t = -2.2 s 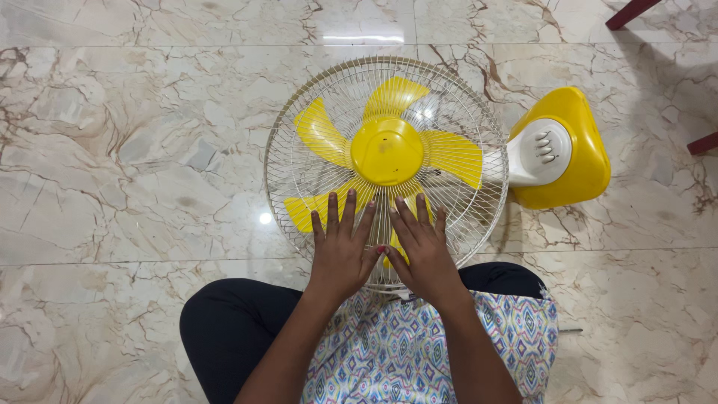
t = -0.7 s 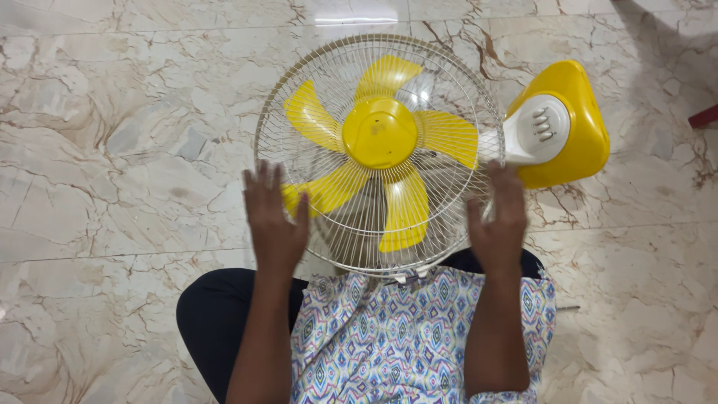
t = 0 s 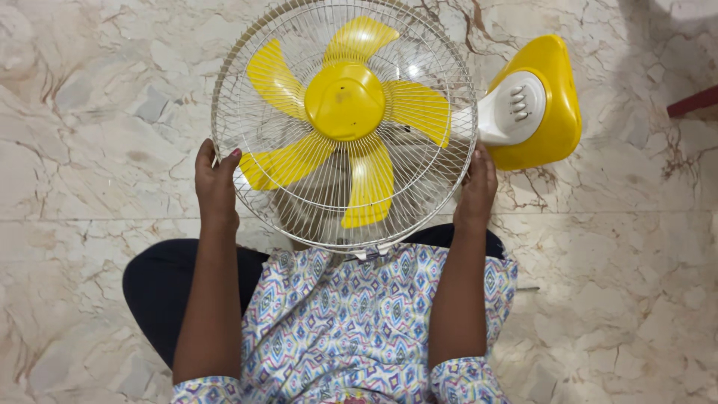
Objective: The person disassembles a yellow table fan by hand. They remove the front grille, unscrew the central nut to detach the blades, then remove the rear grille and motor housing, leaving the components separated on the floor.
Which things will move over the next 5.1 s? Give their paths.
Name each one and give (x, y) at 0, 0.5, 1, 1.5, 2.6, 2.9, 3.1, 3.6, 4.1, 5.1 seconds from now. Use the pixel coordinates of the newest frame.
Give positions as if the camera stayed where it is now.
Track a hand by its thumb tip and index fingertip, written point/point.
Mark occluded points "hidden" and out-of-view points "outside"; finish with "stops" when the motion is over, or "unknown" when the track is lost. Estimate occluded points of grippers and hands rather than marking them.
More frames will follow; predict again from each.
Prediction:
white plastic rim ring: (346, 123) (345, 123) (355, 121) (353, 120) (354, 119) (351, 116) (350, 107) (355, 95) (324, 73) (97, 159)
left hand: (236, 153)/(212, 140) (246, 168)/(218, 152) (255, 156)/(225, 136) (236, 146)/(223, 131) (239, 131)/(223, 123) (246, 135)/(219, 123) (249, 138)/(216, 124) (252, 142)/(226, 122) (163, 142)/(162, 121) (92, 211)/(105, 229)
right hand: (479, 154)/(475, 142) (476, 158)/(476, 145) (505, 179)/(487, 171) (480, 167)/(468, 159) (480, 144)/(468, 132) (470, 147)/(477, 135) (464, 146)/(472, 130) (460, 145)/(472, 126) (478, 157)/(476, 127) (450, 161)/(474, 142)

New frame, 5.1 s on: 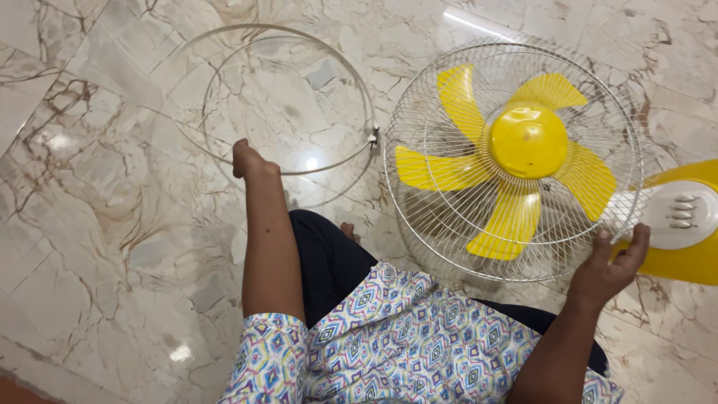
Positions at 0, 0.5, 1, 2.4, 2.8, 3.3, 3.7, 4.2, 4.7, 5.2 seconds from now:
white plastic rim ring: (265, 99) (291, 103) stops
front wire grille with yellow cap: (527, 141) (527, 141) (534, 134) (520, 115) outside (277, 67) (267, 96) (279, 115) (278, 119) (286, 111)
yellow and white fan body with rear grille: (619, 209) (619, 209) (619, 209) (619, 209) (619, 209) (619, 209) (619, 209) (619, 209) (605, 204) (597, 198)
yellow five-blade propeller: (512, 151) (512, 151) (512, 151) (512, 151) (512, 151) (512, 151) (512, 151) (512, 151) (494, 145) (481, 157)
left hand: (246, 142)/(243, 159) (259, 132)/(257, 152) (382, 119)/(370, 101) (328, 101)/(357, 93) (179, 190)/(167, 125) (330, 121)/(326, 113) (327, 127)/(326, 119) (337, 150)/(342, 137) (341, 164)/(346, 156) (362, 120)/(354, 112)
right hand: (603, 234)/(640, 226) (597, 229)/(639, 222) (616, 233)/(648, 228) (618, 252)/(680, 214) (575, 223)/(639, 200) (528, 227)/(561, 208) (479, 243)/(496, 223) (426, 264)/(433, 238) (432, 269)/(430, 258) (437, 280)/(437, 279)

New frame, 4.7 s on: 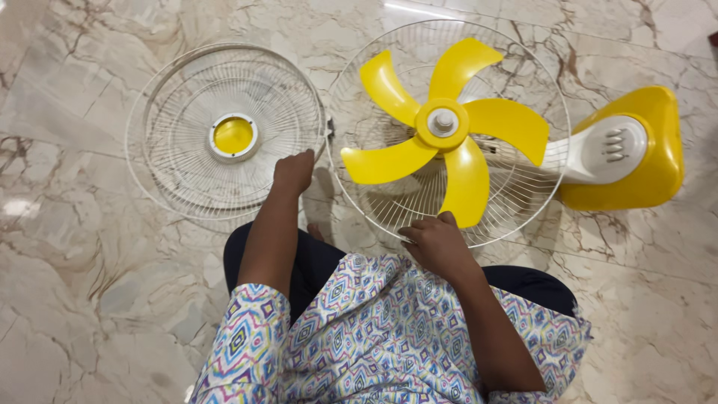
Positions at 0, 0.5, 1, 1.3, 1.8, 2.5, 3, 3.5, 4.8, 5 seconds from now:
front wire grille with yellow cap: (232, 136) (235, 123) (233, 108) stops
yellow and white fan body with rear grille: (554, 159) (547, 153) (537, 153) (541, 150) (539, 149) (534, 148) (528, 145) (527, 145) (530, 137) (530, 137)
yellow five-blade propeller: (442, 123) (432, 139) (427, 157) (430, 166) (430, 169) (423, 166) (420, 169) (424, 174) (422, 163) (423, 163)
white central blade nut: (443, 121) (443, 121) (443, 121) (443, 121) (419, 127) (421, 131) (419, 131) (421, 136) (423, 138) (425, 140)
left hand: (304, 170)/(307, 161) (312, 121)/(304, 116) (405, 181)/(389, 121) (411, 198)/(394, 132) (399, 199)/(398, 133) (392, 194)/(401, 130) (379, 190)/(404, 129) (375, 190)/(410, 129) (415, 184)/(400, 133) (419, 194)/(399, 142)
right hand: (406, 247)/(401, 237) (413, 256)/(413, 255) (403, 270)/(406, 264) (422, 175)/(440, 170) (412, 148)/(437, 152) (410, 139)/(433, 152) (408, 147)/(431, 151) (412, 155)/(437, 153) (416, 141)/(433, 153) (418, 140)/(434, 154)

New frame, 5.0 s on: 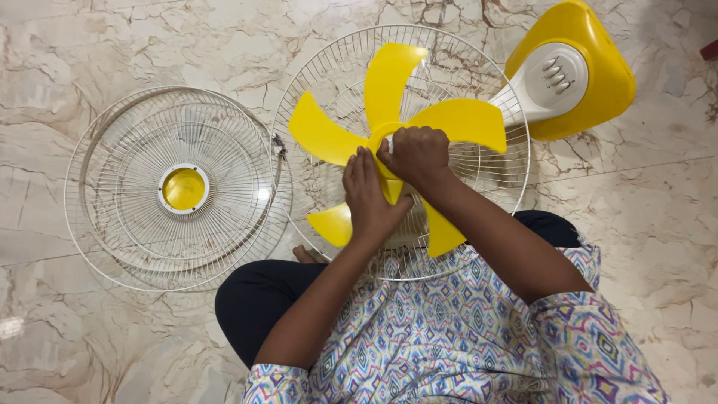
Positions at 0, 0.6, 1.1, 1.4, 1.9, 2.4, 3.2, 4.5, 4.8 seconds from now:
left hand: (407, 197)/(367, 152) (429, 222)/(413, 189) (394, 197)/(363, 146) (395, 199)/(363, 149) (393, 200)/(359, 153) (401, 200)/(364, 158) stops
right hand: (385, 141)/(406, 148) (383, 139)/(407, 145) (399, 156)/(383, 137) (394, 163)/(384, 143) (379, 164)/(383, 147) (378, 147)/(404, 144) (400, 157)/(388, 129) (398, 159)/(400, 134) (401, 158)/(403, 137)

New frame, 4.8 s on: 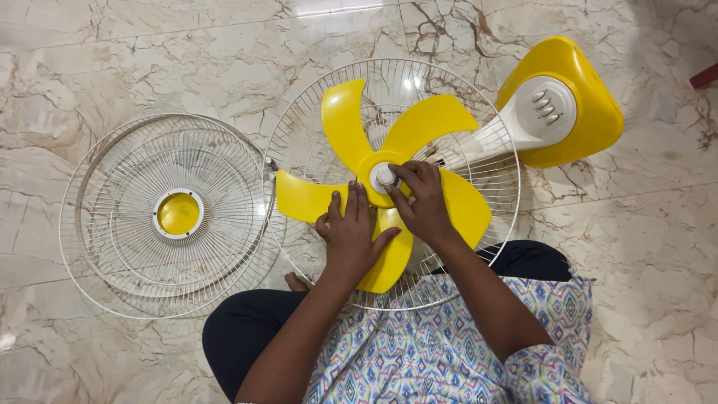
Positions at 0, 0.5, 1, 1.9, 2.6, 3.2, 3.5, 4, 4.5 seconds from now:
left hand: (397, 231)/(358, 187) (400, 232)/(363, 187) (399, 234)/(373, 186) stops

